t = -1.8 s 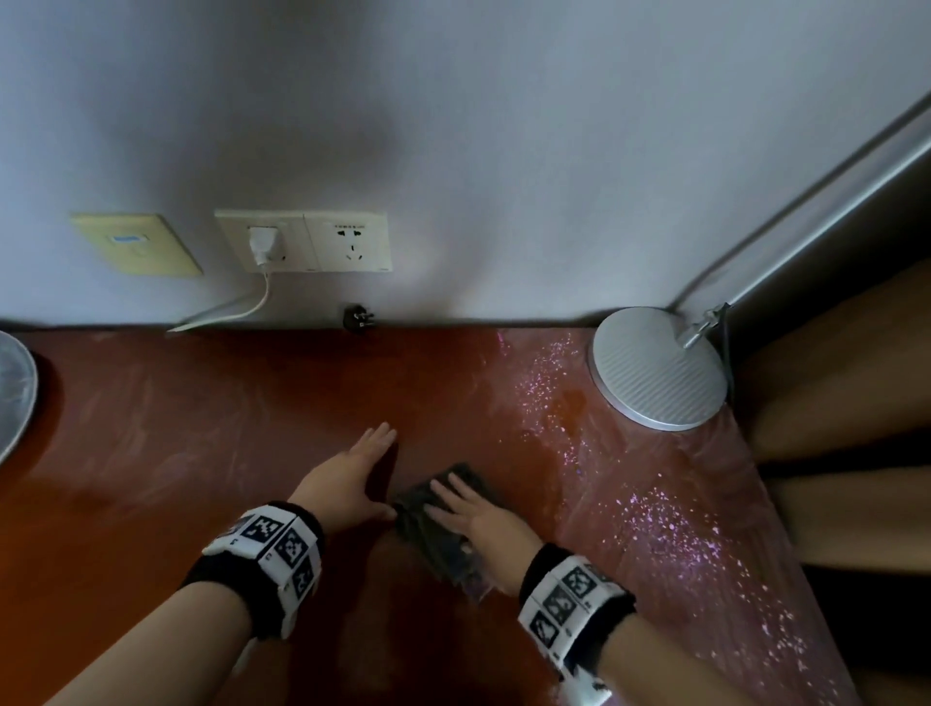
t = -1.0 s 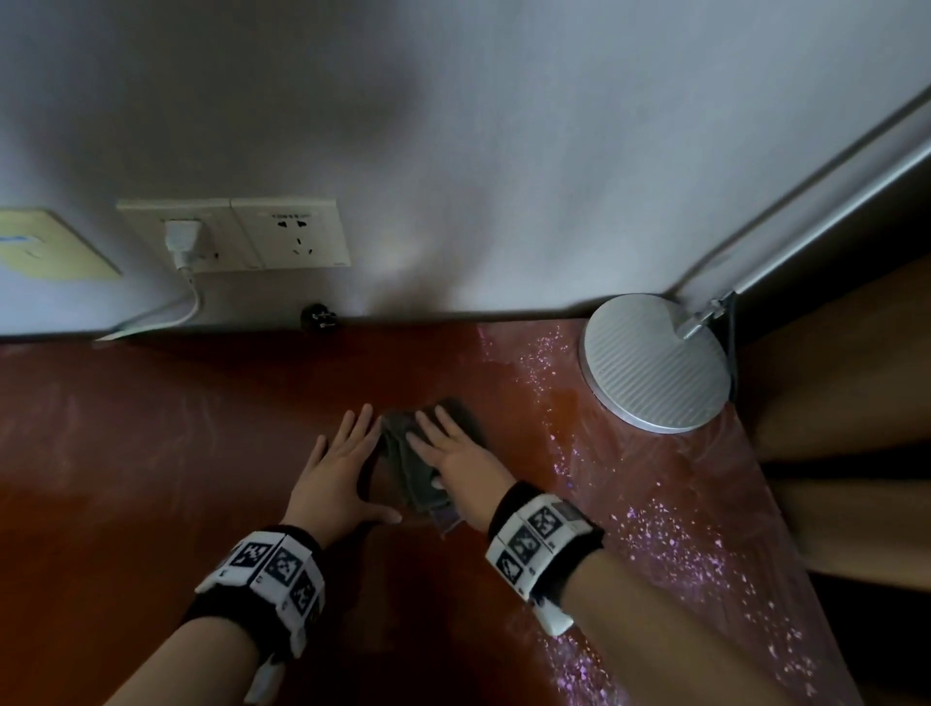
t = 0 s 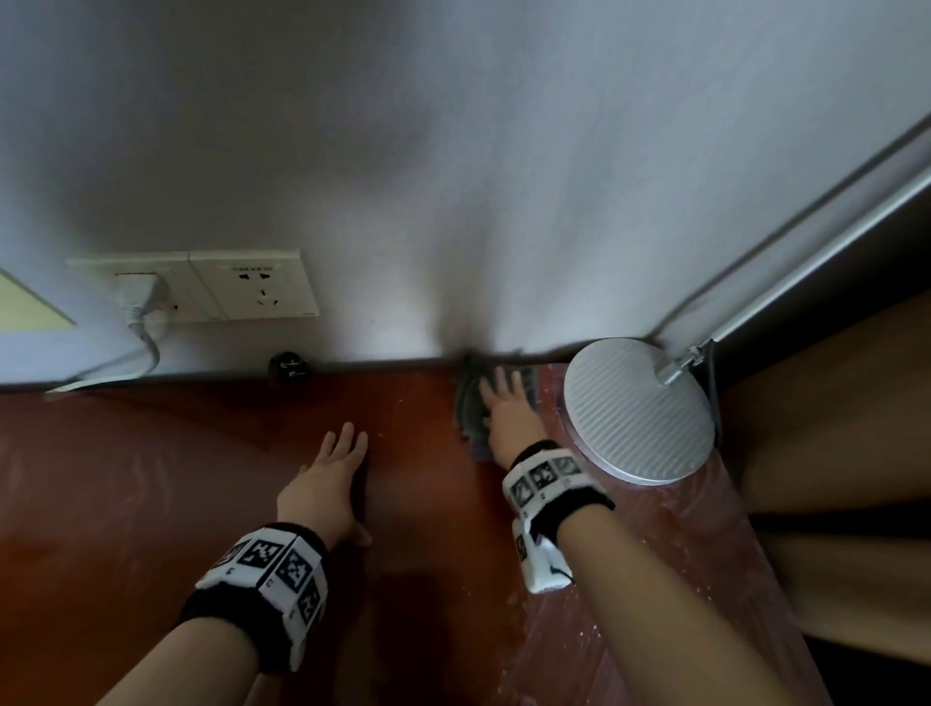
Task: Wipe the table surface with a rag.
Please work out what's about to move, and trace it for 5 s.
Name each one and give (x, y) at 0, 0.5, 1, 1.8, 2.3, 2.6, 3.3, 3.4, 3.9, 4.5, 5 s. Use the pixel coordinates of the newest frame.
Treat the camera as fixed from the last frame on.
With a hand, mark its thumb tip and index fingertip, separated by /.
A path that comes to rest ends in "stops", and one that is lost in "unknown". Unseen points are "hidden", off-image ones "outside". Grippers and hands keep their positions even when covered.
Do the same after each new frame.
dark gray-green rag: (492, 406) (433, 425) (437, 402) (520, 384) (517, 408) (523, 442) (499, 480) (499, 516) (507, 544) (571, 525) (577, 574)
left hand: (367, 537)/(364, 423) (369, 536)/(365, 419) (375, 532)/(318, 419) (376, 532)/(317, 421) (375, 533)/(320, 424) (374, 532)/(321, 430) (368, 551)/(325, 447) (367, 552)/(325, 446) (361, 560)/(348, 481) (362, 655)/(386, 577) outside/(382, 623)
right hand: (496, 415)/(486, 368) (439, 433)/(420, 388) (439, 412)/(425, 364) (523, 382)/(522, 350) (521, 410)/(515, 370) (530, 437)/(510, 401) (509, 505)/(481, 458) (525, 533)/(474, 491) (528, 560)/(497, 506) (553, 560)/(562, 483) (567, 602)/(561, 531)

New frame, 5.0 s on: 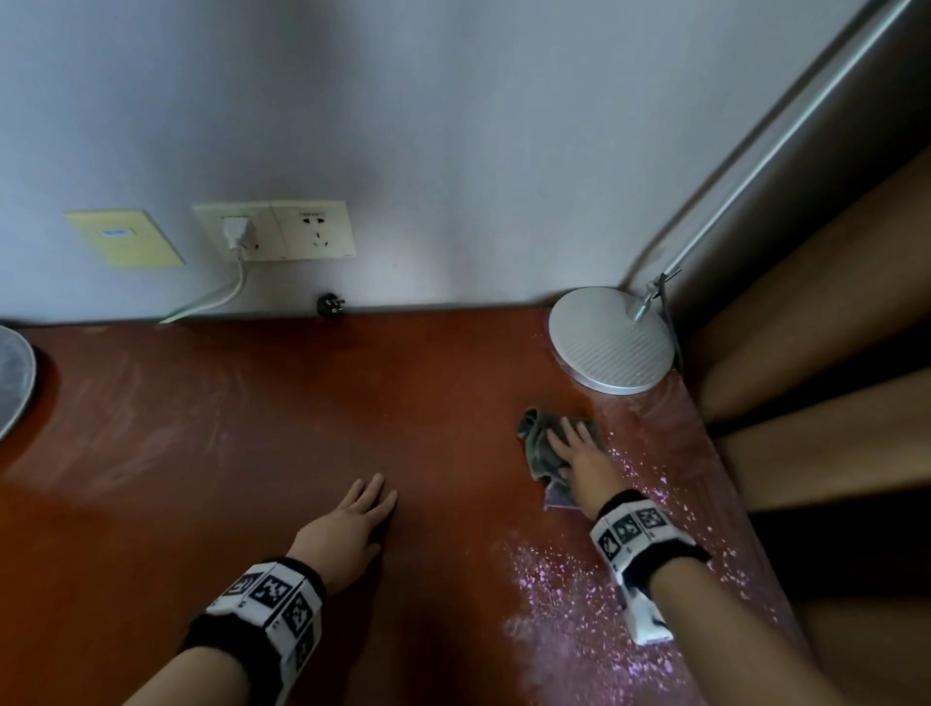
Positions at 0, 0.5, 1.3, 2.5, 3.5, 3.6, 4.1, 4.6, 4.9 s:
dark gray-green rag: (554, 451) (518, 511) (553, 562) outside outside outside outside outside outside
left hand: (376, 533)/(403, 479) (375, 543)/(397, 483) (400, 669)/(426, 565) outside/(410, 661) outside/(461, 639) outside/(473, 637) outside/(509, 619) outside/(573, 631) outside/(575, 625)
right hand: (546, 470)/(542, 423) (512, 523)/(501, 467) (569, 578)/(535, 524) outside outside outside outside/(700, 699) outside/(823, 690) outside/(762, 696)

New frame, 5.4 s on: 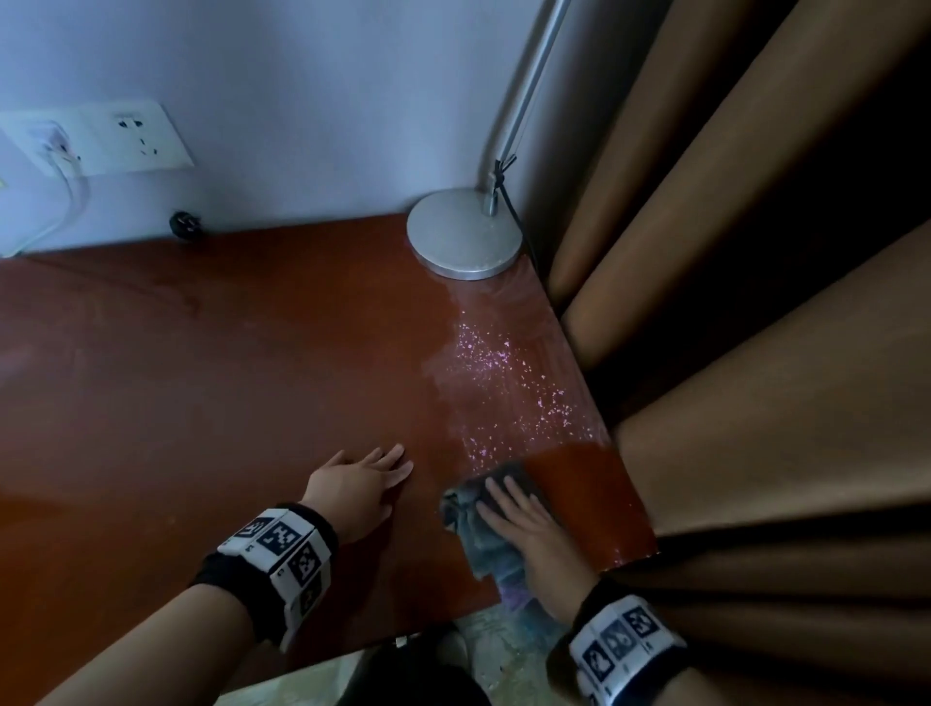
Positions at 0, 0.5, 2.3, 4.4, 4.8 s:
dark gray-green rag: (492, 527) (483, 493) (527, 498) (566, 424) (562, 398)
left hand: (390, 495)/(416, 451) (372, 438)/(396, 410) (387, 401)/(393, 400) (382, 373)/(400, 326) (382, 377)/(398, 330)
right hand: (489, 564)/(473, 489) (495, 506)/(479, 447) (538, 494)/(519, 453) (554, 458)/(538, 401) (572, 406)/(539, 374)

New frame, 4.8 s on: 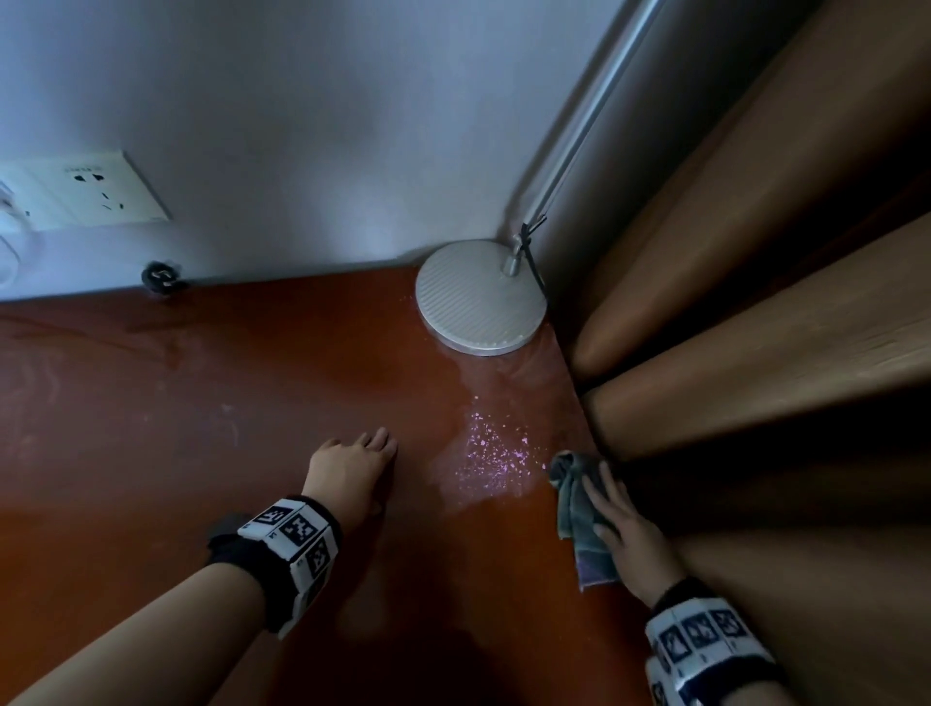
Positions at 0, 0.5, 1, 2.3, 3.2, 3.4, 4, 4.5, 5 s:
dark gray-green rag: (586, 509) (574, 484) (527, 447) (457, 409) (504, 392) (551, 358) (539, 365) (506, 375) (429, 385)
left hand: (381, 490)/(402, 426) (385, 496)/(386, 405) (382, 495)/(384, 401) (374, 443)/(380, 364) (376, 437)/(380, 359) (375, 436)/(379, 361) (374, 444)/(378, 358) (372, 439)/(375, 365) (368, 438)/(371, 370)
right hand: (596, 517)/(561, 478) (574, 491)/(558, 440) (522, 463)/(520, 408) (463, 450)/(438, 401) (506, 413)/(498, 380) (549, 364)/(549, 344) (543, 362)/(534, 340) (503, 389)/(494, 367) (425, 416)/(419, 374)

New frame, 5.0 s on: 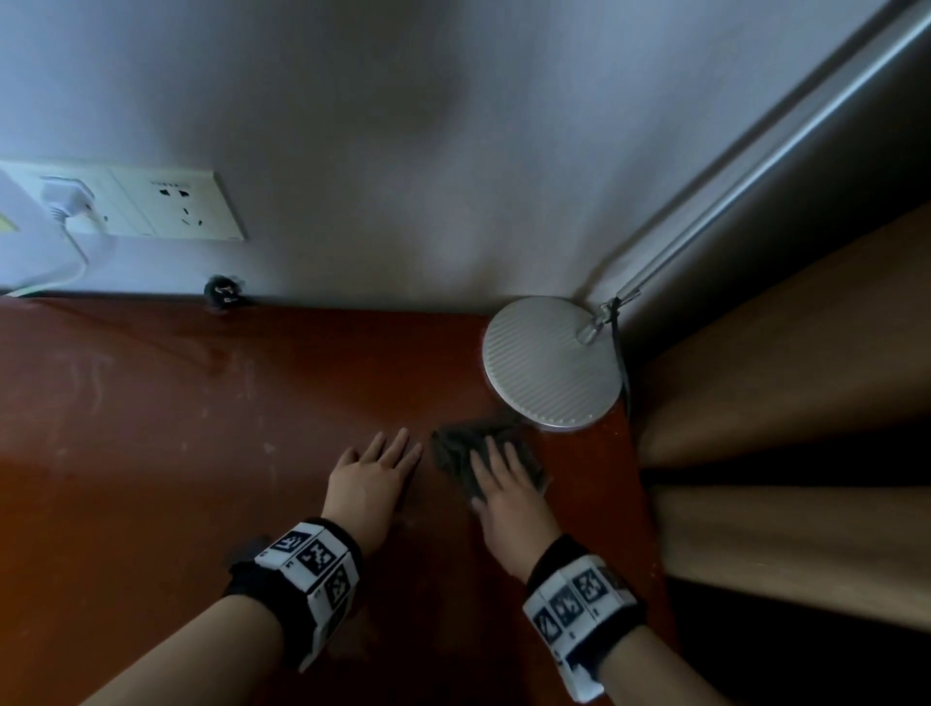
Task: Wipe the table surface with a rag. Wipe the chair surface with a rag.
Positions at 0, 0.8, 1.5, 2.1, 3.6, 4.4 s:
dark gray-green rag: (483, 456) (443, 317) (222, 433) (209, 488) outside outside
left hand: (409, 506)/(423, 428) (338, 455)/(345, 398) (190, 455)/(140, 372) (204, 505)/(216, 439) outside outside
right hand: (476, 492)/(473, 441) (425, 336)/(441, 315) (230, 471)/(219, 462) (207, 548)/(203, 515) outside outside

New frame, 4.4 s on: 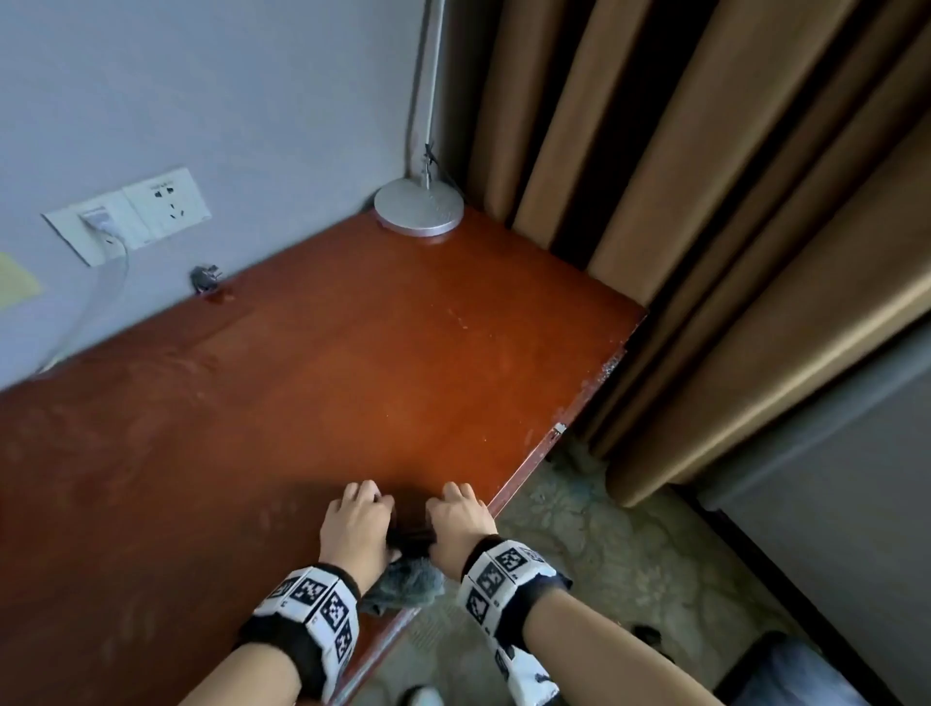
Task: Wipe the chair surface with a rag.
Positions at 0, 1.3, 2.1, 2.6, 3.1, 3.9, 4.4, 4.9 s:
dark gray-green rag: (404, 568) outside outside outside outside outside outside outside
left hand: (403, 533)/(394, 506) outside outside outside outside outside outside outside
right hand: (438, 535)/(432, 515) outside outside outside outside outside outside outside

